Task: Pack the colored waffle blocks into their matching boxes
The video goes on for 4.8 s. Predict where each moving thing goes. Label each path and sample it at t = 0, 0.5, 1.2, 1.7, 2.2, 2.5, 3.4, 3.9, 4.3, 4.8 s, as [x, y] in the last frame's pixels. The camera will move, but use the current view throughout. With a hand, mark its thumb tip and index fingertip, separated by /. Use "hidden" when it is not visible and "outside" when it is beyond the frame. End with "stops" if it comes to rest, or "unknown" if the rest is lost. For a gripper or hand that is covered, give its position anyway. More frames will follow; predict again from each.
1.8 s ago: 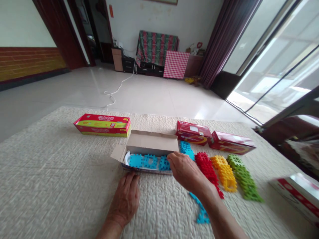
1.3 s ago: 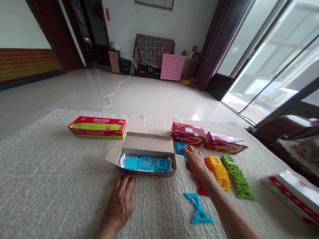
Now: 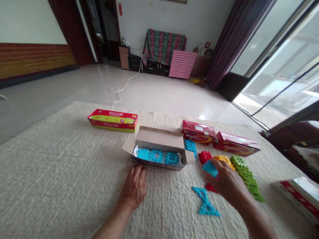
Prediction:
blue solid square waffle block: [210, 169] [159, 153] [159, 156] [158, 156] stops
blue square waffle block: hidden hidden hidden hidden hidden [191, 146] [191, 146] [195, 145] [149, 151] [144, 154]
right hand: [204, 170]/[204, 159] [162, 158]/[157, 149] [182, 150]/[178, 152] [161, 154]/[156, 155] [180, 146]/[175, 147] [198, 148]/[193, 145] [189, 148]/[190, 143] [193, 147]/[194, 140] [148, 155]/[149, 145] [153, 146]/[152, 143]

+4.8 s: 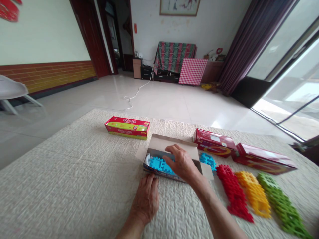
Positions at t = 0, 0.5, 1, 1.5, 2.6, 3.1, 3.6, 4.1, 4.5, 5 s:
blue square frame waffle block: hidden hidden [206, 159] [192, 156] [171, 167] stops
blue square waffle block: hidden hidden hidden hidden [206, 159] [206, 159] [205, 159] [208, 159] [189, 167] [185, 170]
right hand: [166, 157]/[165, 152] [197, 151]/[193, 151] [208, 168]/[203, 157] [190, 162]/[187, 148] [215, 167]/[206, 160] [209, 161]/[206, 155] [202, 159]/[202, 154] [207, 162]/[206, 156] [193, 172]/[190, 165] [213, 160]/[209, 156]

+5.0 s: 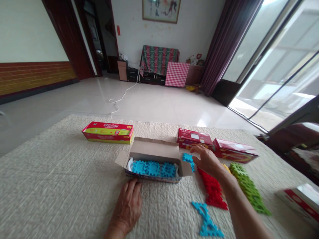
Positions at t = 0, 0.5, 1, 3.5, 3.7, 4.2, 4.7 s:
blue solid square waffle block: [187, 158] [187, 158] [185, 156] [138, 166] stops
blue square frame waffle block: hidden hidden hidden [188, 159] [193, 154] [154, 166] [153, 167]
right hand: [193, 157]/[189, 153] [183, 156]/[183, 152] [192, 156]/[188, 151] [191, 162]/[187, 156] [191, 158]/[187, 149] [157, 170]/[150, 160] [192, 163]/[185, 157]

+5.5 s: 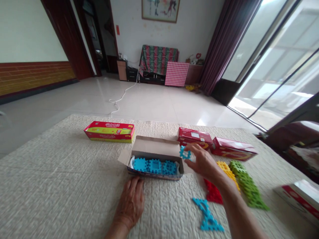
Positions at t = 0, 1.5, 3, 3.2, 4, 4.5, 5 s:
blue square frame waffle block: [185, 153] [170, 168] stops
blue triangular waffle block: [211, 223] [211, 223] [210, 222] [209, 224] [160, 162] [155, 167] [155, 167]
right hand: [188, 159]/[184, 151] [189, 171]/[185, 164] [215, 228]/[202, 210] [217, 233]/[201, 211] [161, 165]/[155, 158] [186, 178]/[182, 172] [201, 207]/[194, 200]

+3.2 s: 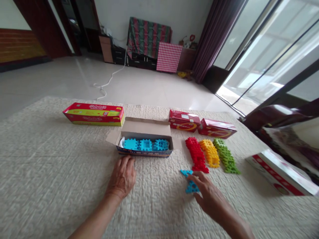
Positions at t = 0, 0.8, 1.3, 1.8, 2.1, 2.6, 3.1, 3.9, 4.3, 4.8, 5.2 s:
blue triangular waffle block: [192, 187] [151, 140] [145, 145] stops
blue triangular waffle block: [186, 174] [186, 174] [186, 174] [187, 175] [189, 172] [129, 143] [132, 143] stops
left hand: [131, 166]/[135, 160] [131, 166]/[136, 160] [131, 167]/[136, 161] [131, 166]/[136, 161] [131, 167]/[136, 161] [131, 167]/[135, 161] [131, 167]/[135, 162] [131, 167]/[136, 163] [105, 145]/[106, 139] [118, 136]/[123, 135] [120, 139]/[121, 128]
right hand: [199, 192]/[187, 179] [152, 142]/[146, 135] [175, 152]/[171, 147] [187, 176]/[181, 171] [187, 172]/[183, 168] [132, 140]/[125, 139] [189, 137]/[196, 131] [169, 148]/[168, 140] [169, 148]/[169, 140] [171, 147]/[170, 140] [170, 148]/[175, 134]

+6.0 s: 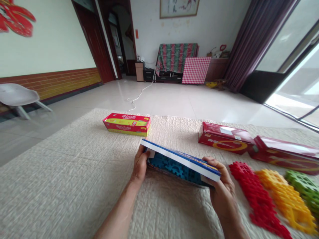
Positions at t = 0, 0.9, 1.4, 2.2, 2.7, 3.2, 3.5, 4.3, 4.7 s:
left hand: [149, 151]/[149, 139] [142, 147]/[151, 140] [149, 148]/[152, 140] [151, 149]/[153, 140] [149, 150]/[151, 141] [149, 149]/[150, 140] [149, 149]/[151, 140] [149, 151]/[149, 140] [149, 149]/[150, 148]
right hand: [206, 173]/[210, 163] [210, 169]/[210, 164] [209, 169]/[209, 163] [209, 169]/[209, 163] [214, 171]/[207, 157] [212, 173]/[208, 157] [211, 175]/[208, 161] [211, 174]/[210, 155] [198, 177]/[205, 160]

